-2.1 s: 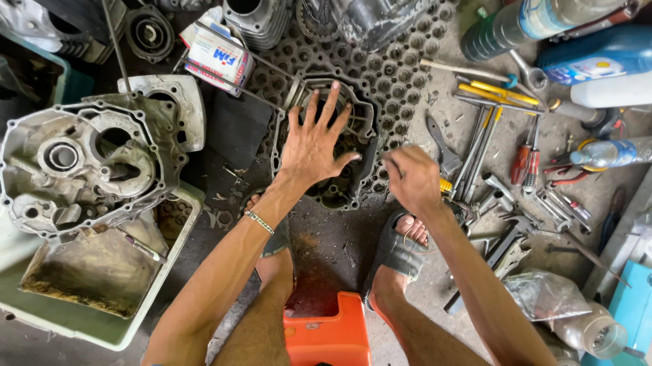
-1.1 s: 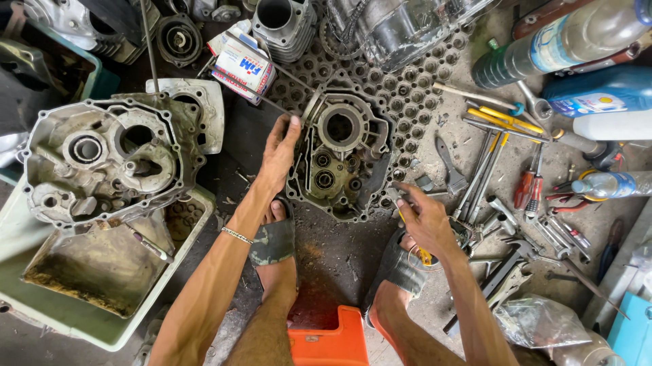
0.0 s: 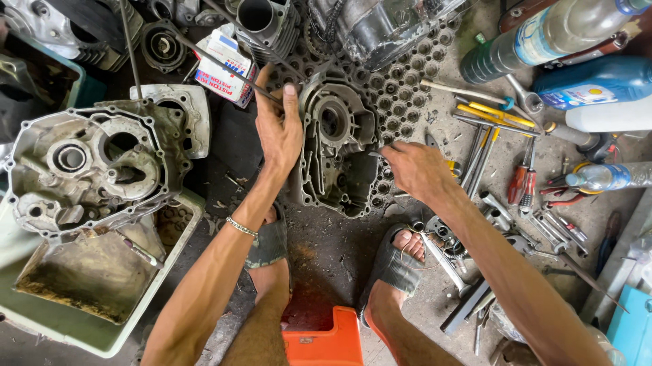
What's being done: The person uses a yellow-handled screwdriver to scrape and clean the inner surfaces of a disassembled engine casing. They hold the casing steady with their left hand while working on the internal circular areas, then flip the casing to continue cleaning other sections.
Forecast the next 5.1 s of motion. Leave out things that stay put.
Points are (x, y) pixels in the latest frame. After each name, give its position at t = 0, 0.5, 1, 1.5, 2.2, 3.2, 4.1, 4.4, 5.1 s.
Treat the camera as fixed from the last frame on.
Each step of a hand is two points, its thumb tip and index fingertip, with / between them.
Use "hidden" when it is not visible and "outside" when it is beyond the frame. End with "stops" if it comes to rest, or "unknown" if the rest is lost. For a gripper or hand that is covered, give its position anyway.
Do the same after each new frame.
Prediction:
dark engine casing half with two long studs: (336, 145) (345, 146) (346, 150) (348, 153) (359, 160) (352, 168) (357, 172) stops
yellow-handled scraping tool: (410, 161) (420, 154) (415, 174) (422, 160) (421, 181) (387, 201) (399, 206) (404, 203) (394, 198)
left hand: (289, 89)/(271, 67) (329, 82)/(306, 61) (335, 91)/(305, 55) (335, 93)/(319, 62) (363, 107)/(363, 78) (362, 124)/(361, 103) (367, 138)/(369, 120) (366, 138)/(371, 122) (366, 139)/(371, 125)
right hand: (396, 162)/(393, 160) (404, 159)/(393, 156) (402, 174)/(394, 172) (403, 164)/(393, 159) (400, 186)/(391, 181) (386, 208)/(384, 204) (391, 216)/(385, 205) (399, 211)/(392, 195) (389, 207)/(386, 192)

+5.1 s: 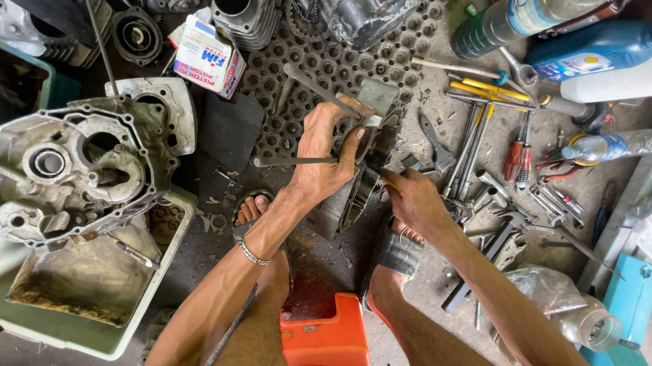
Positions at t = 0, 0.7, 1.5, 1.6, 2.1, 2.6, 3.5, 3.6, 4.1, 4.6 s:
dark engine casing half with two long studs: (354, 163) (363, 163) (368, 167) (370, 168) (372, 168) (366, 166) (365, 168) (365, 169) (366, 169) (371, 167)
yellow-handled scraping tool: (390, 184) (384, 183) (377, 177) (375, 182) (374, 176) (381, 176) (384, 181) (382, 185) (388, 176) (378, 189)
left hand: (358, 126)/(363, 110) (362, 129)/(362, 116) (369, 136)/(372, 124) (372, 135)/(373, 124) (374, 138)/(375, 125) (367, 135)/(366, 121) stops
right hand: (386, 193)/(382, 178) (381, 192)/(376, 181) (374, 187)/(370, 178) (370, 190)/(365, 183) (370, 183)/(367, 175) (383, 185)/(380, 174) (388, 192)/(384, 179) (384, 195)/(378, 183) (392, 188)/(387, 173) (379, 198)/(373, 187)

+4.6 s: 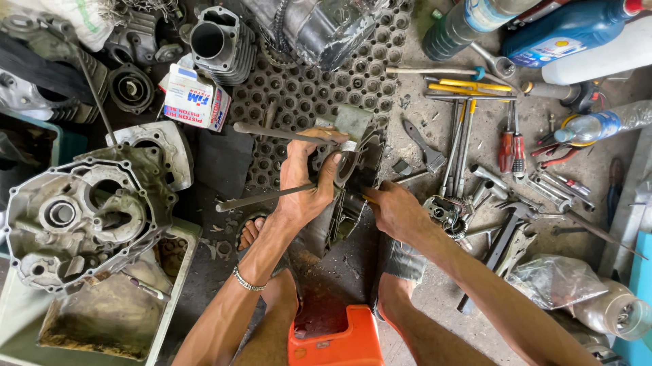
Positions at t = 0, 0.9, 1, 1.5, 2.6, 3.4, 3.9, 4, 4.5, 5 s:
yellow-handled scraping tool: (369, 198) (385, 210) (388, 205) (390, 210) (385, 199) (387, 194) (400, 185) (403, 182) (396, 190) (370, 181)
left hand: (336, 154)/(334, 140) (341, 154)/(342, 145) (341, 154)/(341, 145) (344, 157)/(344, 148) (325, 135)/(329, 131) (331, 133)/(339, 127) (321, 128)/(326, 122) (325, 132)/(327, 123) (314, 129)/(315, 122) (316, 132)/(318, 125)
right hand: (370, 207)/(363, 196) (379, 217)/(376, 209) (381, 214)/(378, 204) (384, 218)/(382, 214) (376, 207)/(372, 196) (387, 201)/(382, 190) (403, 193)/(395, 181) (404, 192)/(398, 181) (393, 198)/(386, 185) (375, 195)/(369, 184)

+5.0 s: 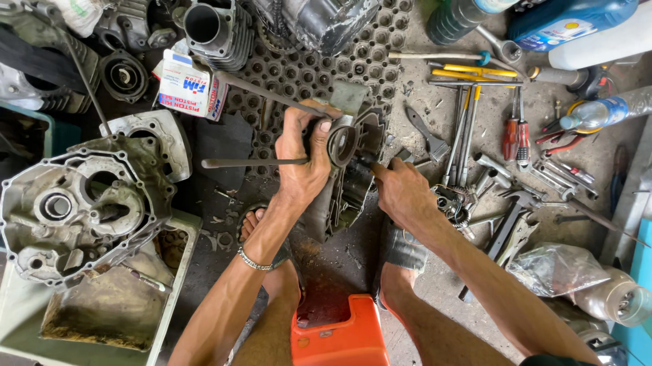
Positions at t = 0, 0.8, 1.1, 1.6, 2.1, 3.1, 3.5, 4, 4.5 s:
dark engine casing half with two long studs: (342, 165) (354, 165) (350, 166) (349, 166) (344, 170) (316, 162) (300, 132) (311, 163) (319, 165)
yellow-handled scraping tool: (375, 171) (368, 171) (366, 166) (361, 176) (362, 177) (444, 190) (431, 194) (415, 195) (367, 187)
left hand: (323, 120)/(325, 113) (340, 125)/(344, 117) (338, 127)/(337, 119) (312, 127)/(314, 121) (322, 136)/(319, 129) (377, 214)/(387, 214) (366, 150)/(386, 148) (287, 114)/(301, 116) (312, 157)/(318, 120)
right hand: (380, 185)/(374, 174) (373, 185)/(365, 178) (370, 185)/(361, 176) (366, 192)/(361, 184) (378, 196)/(369, 185) (439, 169)/(431, 175) (423, 176)/(417, 187) (416, 190)/(410, 196) (360, 198)/(366, 190)

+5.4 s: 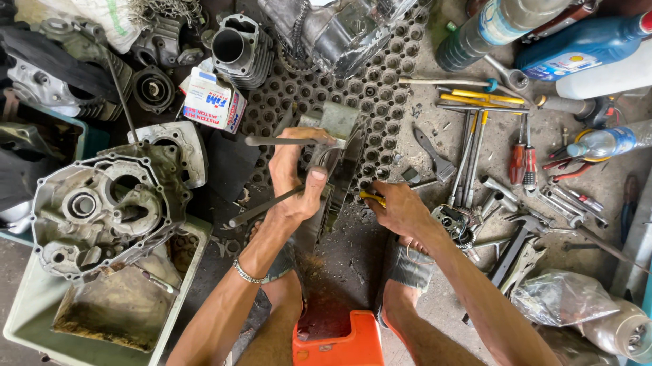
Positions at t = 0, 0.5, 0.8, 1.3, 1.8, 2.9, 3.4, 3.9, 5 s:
dark engine casing half with two long studs: (331, 175) (336, 176) (341, 177) (336, 178) (340, 180) (342, 187) (341, 186) (340, 182) (346, 184)
yellow-handled scraping tool: (373, 198) (376, 193) (365, 196) (352, 186) (352, 192) (354, 197) (359, 193) (376, 184) (372, 203)
left hand: (319, 173)/(327, 143) (340, 171)/(346, 148) (336, 170)/(343, 144) (313, 170)/(325, 144) (315, 179)/(325, 152) (318, 193)/(332, 164) (322, 192)/(335, 162) (330, 186)/(338, 155) (335, 188)/(345, 156)
right hand: (369, 206)/(369, 201) (370, 200)/(374, 196) (360, 202)/(360, 199) (351, 197)/(355, 194) (349, 202)/(353, 201) (354, 206)/(358, 205) (358, 200)/(362, 200) (376, 190)/(378, 186) (370, 210)/(373, 203)

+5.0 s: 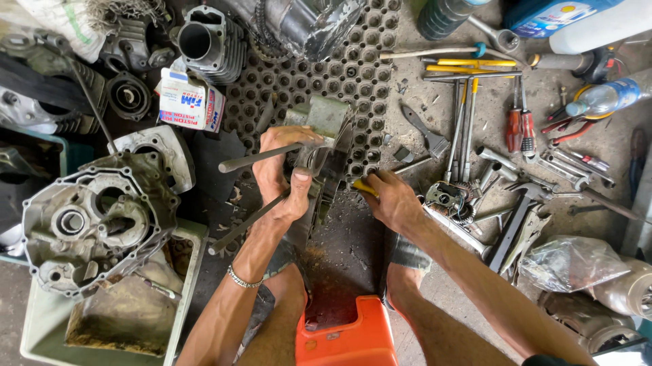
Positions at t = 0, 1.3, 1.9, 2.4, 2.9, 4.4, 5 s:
dark engine casing half with two long studs: (318, 173) (308, 167) (311, 164) (296, 155) (295, 152) (300, 154) (299, 156)
yellow-handled scraping tool: (364, 187) (367, 173) (375, 164) (375, 148) (360, 145) (363, 132) (361, 120)
left hand: (304, 179)/(316, 143) (290, 165)/(304, 136) (281, 149)/(300, 127) (242, 118)/(267, 104) (238, 118)/(260, 103) (252, 130)/(269, 111) (258, 132)/(276, 114)
right hand: (363, 194)/(365, 186) (369, 179)/(369, 173) (375, 174)/(376, 165) (375, 154)/(373, 145) (364, 154)/(365, 146) (369, 144)/(371, 142) (374, 133)/(375, 129)

